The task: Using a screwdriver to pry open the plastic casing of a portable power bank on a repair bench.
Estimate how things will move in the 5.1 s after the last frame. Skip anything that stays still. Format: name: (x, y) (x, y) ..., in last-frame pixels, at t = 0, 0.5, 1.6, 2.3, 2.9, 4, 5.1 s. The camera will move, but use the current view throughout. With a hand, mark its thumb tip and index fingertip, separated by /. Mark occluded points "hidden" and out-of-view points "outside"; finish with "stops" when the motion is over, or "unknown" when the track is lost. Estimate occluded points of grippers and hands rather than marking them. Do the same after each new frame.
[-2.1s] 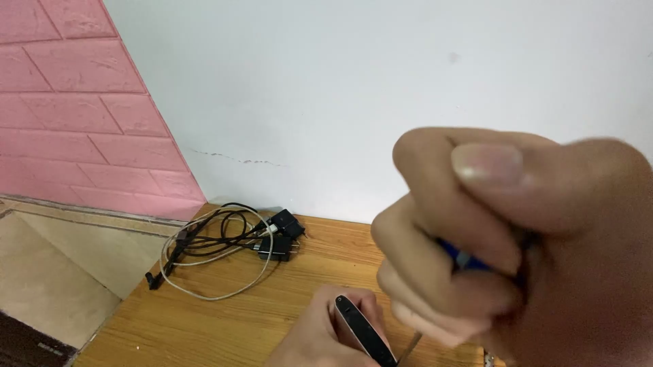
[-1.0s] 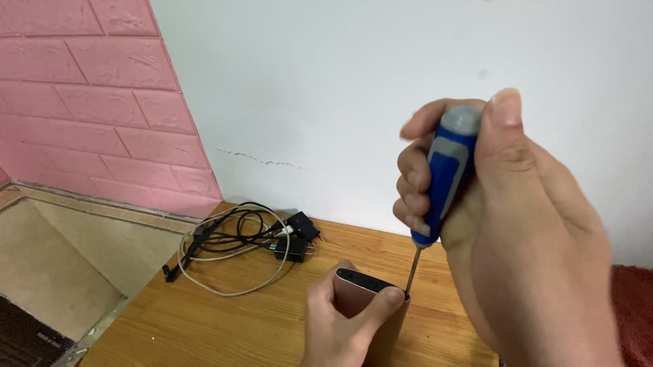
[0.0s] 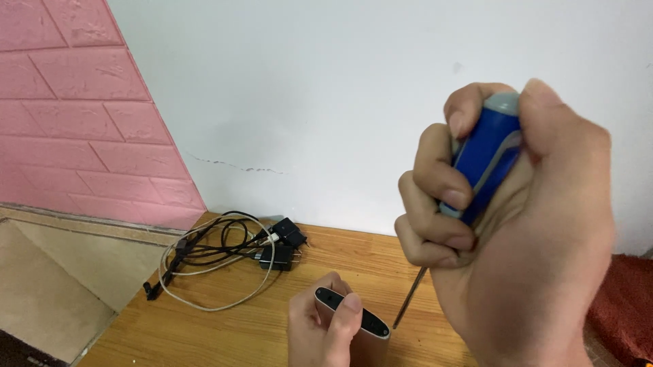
blue and grey screwdriver: (475, 194) (447, 197) (433, 211) (427, 213) (429, 212) (439, 203) (436, 205)
rose gold power bank: (359, 338) (360, 339) (356, 344) (354, 344) (357, 343) (363, 331) (419, 364)
left hand: (357, 291)/(344, 324) (359, 293)/(345, 323) (355, 316)/(343, 328) (351, 325)/(342, 330) (356, 319)/(343, 329) (390, 315)/(372, 316) (415, 348)/(407, 361)
right hand: (529, 94)/(454, 136) (488, 113)/(427, 154) (468, 118)/(409, 165) (461, 123)/(404, 171) (462, 122)/(405, 171) (473, 117)/(409, 159) (460, 130)/(404, 177)

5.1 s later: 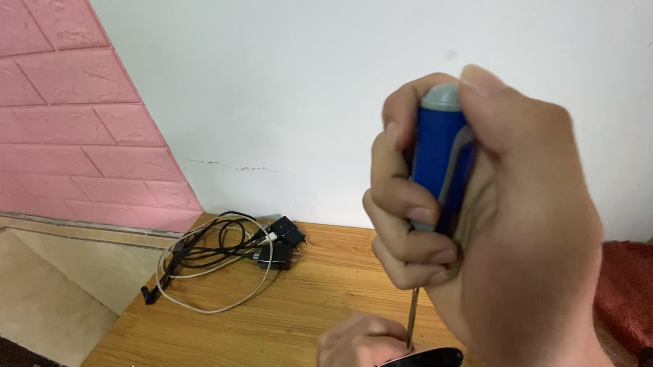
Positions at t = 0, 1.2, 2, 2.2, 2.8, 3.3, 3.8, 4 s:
blue and grey screwdriver: (436, 194) (405, 204) (419, 197) (416, 194) (417, 192) (481, 167) (455, 174) (467, 168)
rose gold power bank: (423, 360) (369, 325) (410, 358) (418, 360) (427, 351) (374, 312) (363, 306) (381, 316)
left hand: (419, 343)/(411, 357) (416, 319)/(366, 315) (413, 337)/(398, 349) (414, 341)/(406, 360) (415, 359)/outside (410, 304)/(390, 296) (398, 289)/(373, 288) (404, 299)/(385, 295)
right hand: (458, 114)/(400, 166) (420, 108)/(374, 169) (428, 99)/(382, 156) (438, 104)/(391, 156) (471, 101)/(419, 146) (549, 76)/(482, 120) (518, 89)/(456, 125) (526, 85)/(462, 121)

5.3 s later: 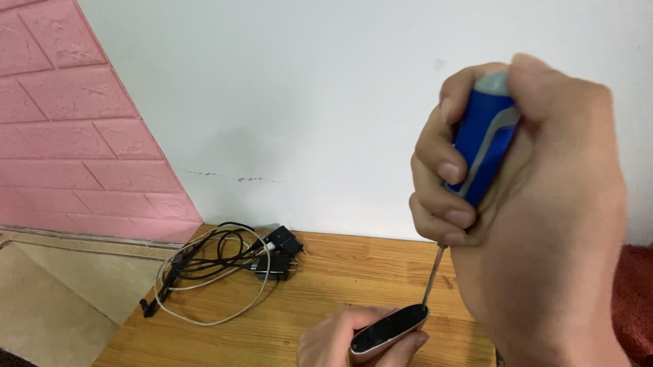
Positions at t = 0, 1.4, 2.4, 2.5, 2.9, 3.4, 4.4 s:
blue and grey screwdriver: (473, 173) (467, 176) (465, 176) (465, 177) (458, 175) (435, 200) (429, 183)
rose gold power bank: (388, 339) (389, 341) (390, 339) (390, 340) (389, 338) (411, 317) (391, 312)
left hand: (428, 322)/(401, 321) (430, 321)/(401, 320) (430, 323)/(402, 320) (429, 323)/(402, 321) (430, 326)/(408, 316) (455, 321)/(454, 327) (403, 248)/(432, 272)
right hand: (512, 75)/(453, 126) (501, 84)/(446, 128) (493, 90)/(441, 133) (492, 92)/(443, 133) (492, 64)/(438, 135) (447, 91)/(400, 155) (442, 74)/(395, 130)

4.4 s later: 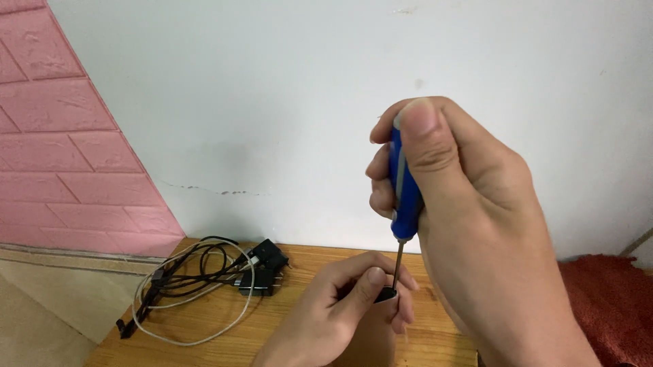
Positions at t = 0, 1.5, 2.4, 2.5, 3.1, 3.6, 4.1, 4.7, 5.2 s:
blue and grey screwdriver: (405, 206) (401, 200) (398, 203) (394, 205) (407, 207) (395, 204) (406, 207) (422, 208) (395, 210)
left hand: (383, 267)/(412, 290) (406, 282)/(411, 299) (402, 272)/(383, 289) (403, 270)/(383, 289) (408, 286)/(408, 296) (399, 275)/(410, 305) (398, 274)/(394, 294) (403, 282)/(409, 302) (406, 285)/(391, 303)
right hand: (415, 102)/(372, 153) (416, 103)/(366, 140) (400, 122)/(376, 112) (400, 125)/(364, 114) (406, 114)/(369, 92) (415, 121)/(367, 113) (427, 108)/(374, 134) (449, 96)/(401, 149) (403, 120)/(355, 150)

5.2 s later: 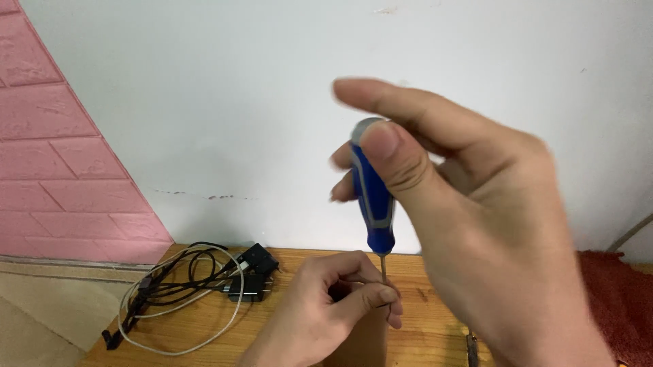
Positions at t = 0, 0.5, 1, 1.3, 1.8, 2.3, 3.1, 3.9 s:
blue and grey screwdriver: (377, 212) (390, 213) (387, 211) (397, 210) (398, 205) (390, 212) (392, 215) (434, 187)
left hand: (396, 287)/(382, 306) (395, 282)/(370, 300) (384, 265)/(407, 302) (387, 265)/(405, 312) (388, 264)/(402, 318) (388, 266)/(403, 321) (384, 259)/(402, 318) (341, 241)/(408, 315)
right hand: (380, 120)/(336, 151) (397, 104)/(358, 149) (396, 104)/(336, 133) (395, 103)/(362, 145) (422, 103)/(364, 118) (408, 114)/(361, 130) (384, 126)/(333, 155) (447, 90)/(425, 179)

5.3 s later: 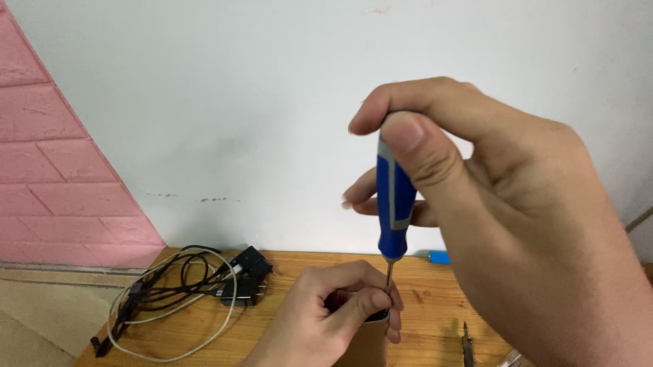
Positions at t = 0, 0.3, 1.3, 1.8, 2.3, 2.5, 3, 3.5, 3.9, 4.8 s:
blue and grey screwdriver: (394, 214) (382, 208) (383, 217) (382, 213) (376, 212) (381, 218) (376, 220) (377, 221) (364, 214) (382, 212)
left hand: (390, 287)/(396, 313) (395, 288)/(387, 316) (391, 282)/(365, 296) (385, 275)/(395, 308) (391, 280)/(381, 302) (393, 280)/(377, 300) (395, 284)/(371, 300) (390, 278)/(378, 304) (396, 284)/(379, 297) (388, 283)/(384, 306)
right hand: (535, 93)/(476, 204) (501, 67)/(450, 182) (491, 97)/(445, 195) (468, 111)/(428, 203) (463, 104)/(424, 196) (471, 104)/(432, 194) (470, 104)/(431, 192) (458, 104)/(421, 190) (434, 108)/(402, 190) (445, 85)/(411, 164)

